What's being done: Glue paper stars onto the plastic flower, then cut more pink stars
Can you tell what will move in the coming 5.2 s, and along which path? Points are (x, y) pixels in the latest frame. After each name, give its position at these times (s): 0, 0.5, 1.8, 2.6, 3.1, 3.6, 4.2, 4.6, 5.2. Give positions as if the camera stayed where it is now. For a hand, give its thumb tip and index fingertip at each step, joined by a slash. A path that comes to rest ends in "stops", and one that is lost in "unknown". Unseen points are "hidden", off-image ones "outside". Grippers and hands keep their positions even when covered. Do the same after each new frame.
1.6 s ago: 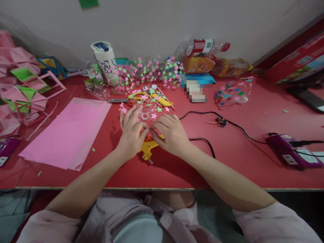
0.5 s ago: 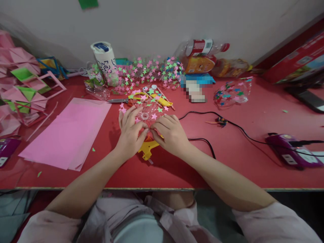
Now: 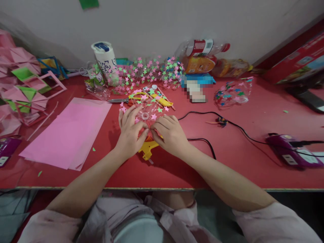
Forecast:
clear plastic flower with paper stars: (144, 112) (143, 112) (142, 110) (150, 112) (138, 102) (132, 99) (134, 102) (132, 100) (131, 101)
left hand: (147, 129)/(146, 130) (136, 118)/(136, 116) (127, 113)/(126, 110) (144, 121)/(141, 111) (144, 115)/(137, 112) (138, 115)/(129, 112) stops
right hand: (152, 129)/(151, 131) (156, 124)/(152, 121) (148, 129)/(145, 123) (168, 103)/(164, 101) (178, 91)/(175, 90) (143, 102)/(140, 96) (150, 97)/(148, 101) (147, 101)/(141, 102) (147, 100)/(144, 102)

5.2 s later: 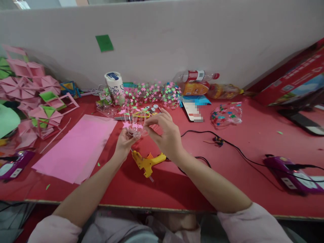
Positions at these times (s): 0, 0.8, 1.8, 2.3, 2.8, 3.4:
clear plastic flower with paper stars: (135, 123) (134, 122) (132, 123) (131, 124) (139, 129) (143, 125)
right hand: (147, 125)/(145, 126) (147, 124)/(145, 129) (144, 135)/(145, 138) (143, 135)/(144, 134) (148, 123)/(148, 114) (152, 124)/(151, 113)

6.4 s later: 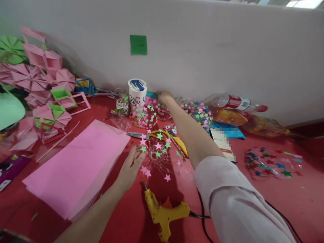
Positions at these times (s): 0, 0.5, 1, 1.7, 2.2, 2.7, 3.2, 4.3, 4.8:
yellow hot glue gun: (165, 214) (165, 214) (165, 214) (165, 214) (165, 214) (156, 215) (210, 207) (232, 213) (232, 213)
pink paper strip: hidden hidden hidden (171, 81) (140, 161) (100, 147) (103, 156) (128, 147) (126, 148)
red and yellow scissors: (144, 136) (144, 136) (144, 136) (144, 136) (144, 136) (144, 136) (144, 136) hidden (194, 133)
left hand: (143, 152)/(143, 147) (144, 152)/(144, 148) (145, 152)/(145, 149) (138, 149)/(139, 145) (156, 184)/(158, 181) (118, 144)/(124, 153) (125, 155)/(128, 161) (140, 150)/(141, 149) (138, 151)/(139, 151)

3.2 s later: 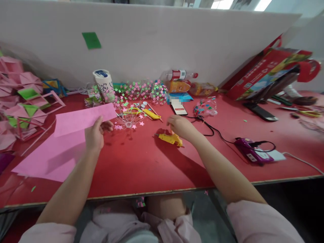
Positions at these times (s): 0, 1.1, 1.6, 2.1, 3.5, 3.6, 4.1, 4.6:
yellow hot glue gun: (171, 138) (178, 132) stops
pink paper strip: (85, 119) (106, 118) (106, 119) (91, 116) (132, 141) (131, 145) (130, 141) (136, 133)
red and yellow scissors: (126, 113) hidden (153, 97) (161, 109) (161, 119) (156, 122) stops
left hand: (102, 116)/(106, 122) (117, 118)/(118, 119) (116, 119)/(116, 120) (104, 112)/(108, 114) (131, 134)/(134, 134) (127, 127)/(134, 132) (133, 136)/(133, 138) (138, 129)/(134, 131)

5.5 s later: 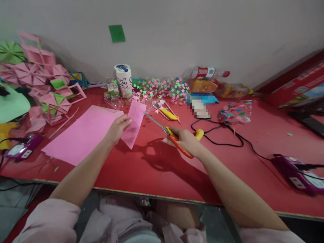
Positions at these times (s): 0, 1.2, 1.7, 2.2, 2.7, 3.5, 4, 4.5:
pink paper strip: (134, 123) (137, 124) (136, 125) (137, 126) (138, 126) (139, 128) (139, 131) (131, 126)
red and yellow scissors: (168, 132) (166, 138) (165, 138) (166, 139) (164, 139) (164, 139) (164, 139) (167, 138)
left hand: (133, 121)/(134, 122) (134, 121)/(128, 128) (134, 121)/(129, 128) (136, 122)/(130, 129) (137, 122)/(131, 129) (138, 125)/(134, 130) (139, 127)/(136, 131) (131, 119)/(130, 121)
right hand: (162, 140)/(172, 139) (158, 141)/(172, 146) (158, 141)/(173, 146) (158, 142)/(174, 146) (156, 142)/(171, 149) (156, 143)/(172, 148) (156, 143)/(170, 149) (161, 145)/(175, 146)

